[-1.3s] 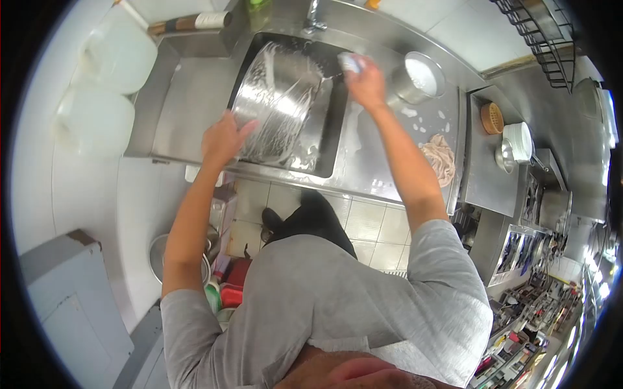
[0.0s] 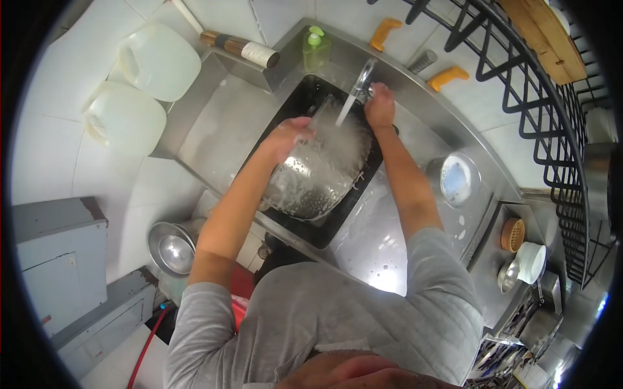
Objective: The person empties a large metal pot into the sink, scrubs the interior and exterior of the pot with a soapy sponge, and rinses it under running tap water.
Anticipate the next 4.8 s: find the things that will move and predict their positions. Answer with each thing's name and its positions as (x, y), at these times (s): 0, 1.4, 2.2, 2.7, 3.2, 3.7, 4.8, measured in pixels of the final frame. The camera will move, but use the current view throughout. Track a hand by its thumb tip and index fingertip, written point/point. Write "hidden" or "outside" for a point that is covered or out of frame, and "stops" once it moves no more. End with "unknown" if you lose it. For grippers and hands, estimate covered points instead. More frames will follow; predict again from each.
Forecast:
large stainless steel pot: (316, 163) (310, 168) (296, 163) (288, 157) (275, 153) (279, 151) (319, 177)
left hand: (314, 133)/(310, 123) (319, 125)/(317, 117) (291, 108)/(295, 109) (280, 106)/(287, 108) (255, 99)/(260, 103) (262, 98)/(263, 108) (349, 87)/(366, 98)
right hand: (369, 93)/(372, 85) (328, 90)/(323, 91) (333, 100)/(321, 100) (334, 111)/(323, 115) (336, 102)/(327, 103) (340, 94)/(332, 93) (344, 110)/(348, 100)

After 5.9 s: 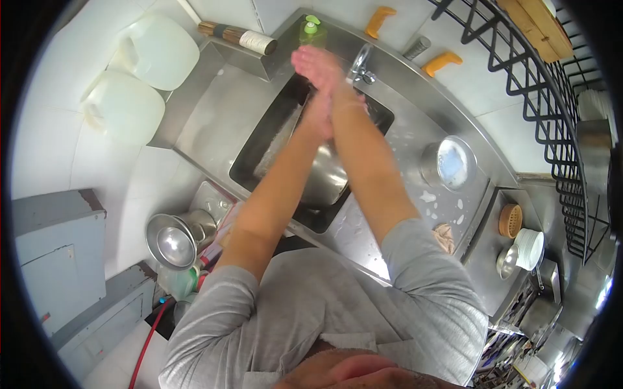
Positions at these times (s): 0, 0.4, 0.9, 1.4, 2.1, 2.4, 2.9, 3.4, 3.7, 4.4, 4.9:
large stainless steel pot: (311, 160) (311, 160) (328, 156) (342, 149) (310, 154) (315, 164) (391, 208) (316, 175) (265, 150) (271, 152) (285, 147)
left hand: (325, 73)/(355, 83) (304, 98)/(303, 92) (333, 97)/(326, 86) (346, 94)/(348, 98) (333, 112)/(336, 116) (293, 105)/(287, 92) (344, 119)/(338, 118) (232, 85)/(227, 91) (193, 64)/(199, 61) (284, 92)/(290, 60) (322, 87)/(322, 66)
right hand: (308, 54)/(302, 55) (333, 83)/(326, 86) (374, 98)/(370, 98) (422, 162)/(429, 162) (315, 156)/(298, 175) (371, 185)/(350, 209) (514, 282)/(492, 293) (447, 205)/(441, 212) (366, 198)/(366, 207) (341, 80)/(322, 79) (302, 131)/(303, 135)

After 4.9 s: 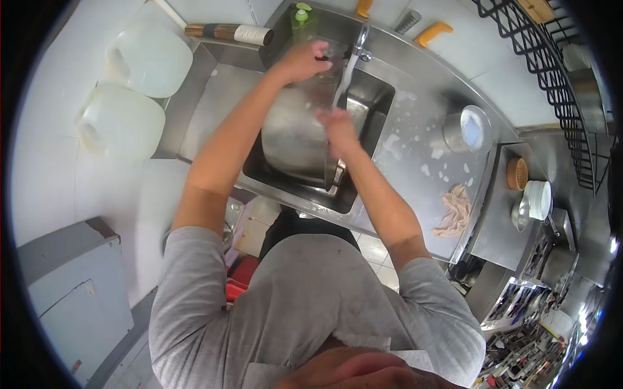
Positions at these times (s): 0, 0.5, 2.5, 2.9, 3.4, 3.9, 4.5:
large stainless steel pot: (300, 131) (312, 140) (309, 135) (312, 137) (317, 134) (315, 134) (320, 136)
left hand: (330, 68)/(324, 48) (324, 91)/(319, 74) (290, 209)/(296, 201) (278, 129)/(273, 109) (313, 85)/(314, 75) (336, 97)/(331, 81) (324, 90)/(323, 85)
right hand: (316, 113)/(316, 117) (335, 69)/(332, 74) (341, 128)/(339, 133) (341, 62)/(329, 65) (348, 67)/(335, 68) (343, 61)/(332, 64) (357, 63)/(346, 62)

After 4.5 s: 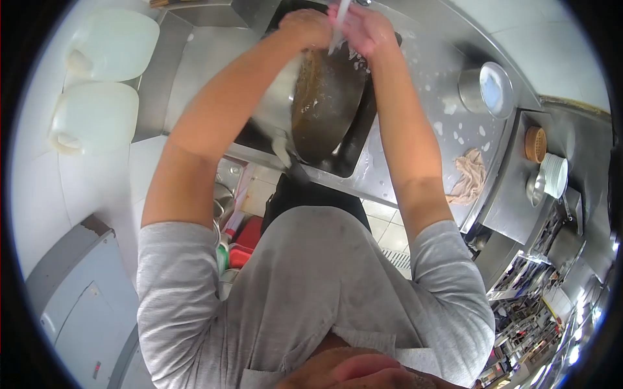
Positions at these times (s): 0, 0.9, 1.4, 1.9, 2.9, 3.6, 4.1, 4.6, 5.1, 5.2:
large stainless steel pot: (311, 92) (280, 86) (284, 83) (305, 152) (437, 299) (477, 245) (441, 205) (317, 101) (277, 78) (277, 78)
left hand: (313, 39)/(311, 34) (233, 58)/(229, 54) (224, 40)/(228, 33) (199, 24)/(211, 16) (413, 230)/(414, 227) (430, 182)/(427, 179) (377, 135)/(380, 124) (236, 59)/(254, 37) (216, 32)/(233, 12) (231, 26)/(245, 10)
right hand: (351, 5)/(337, 6) (281, 111)/(282, 104) (295, 173)/(296, 157) (313, 269)/(351, 245) (426, 362)/(458, 366) (445, 314)/(494, 306) (422, 317)/(480, 311) (344, 209)/(379, 199) (313, 175)/(328, 163) (319, 162)/(328, 153)

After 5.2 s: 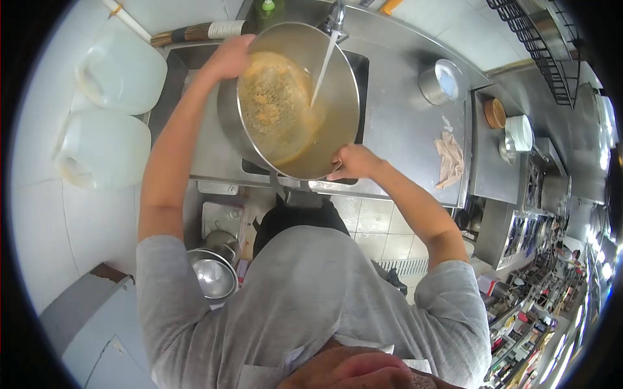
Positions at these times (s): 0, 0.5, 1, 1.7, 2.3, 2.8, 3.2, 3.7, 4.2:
large stainless steel pot: (290, 102) (304, 109) (321, 105) (316, 109) (301, 103) (327, 138) (333, 177) (446, 191) (422, 126)
left hand: (250, 58)/(258, 46) (293, 62)/(292, 56) (312, 56)/(309, 53) (305, 60)/(303, 62) (303, 33)/(296, 39) (328, 18)/(306, 22) (366, 39)/(327, 43) (379, 138)/(361, 141) (340, 28)/(315, 36)
right hand: (334, 169)/(339, 161) (315, 32)/(310, 33) (416, 78)/(429, 77) (412, 122)/(418, 114) (305, 131)/(308, 149) (402, 111)/(387, 126) (431, 146)/(412, 154) (448, 235)/(470, 224) (429, 193)/(445, 186)

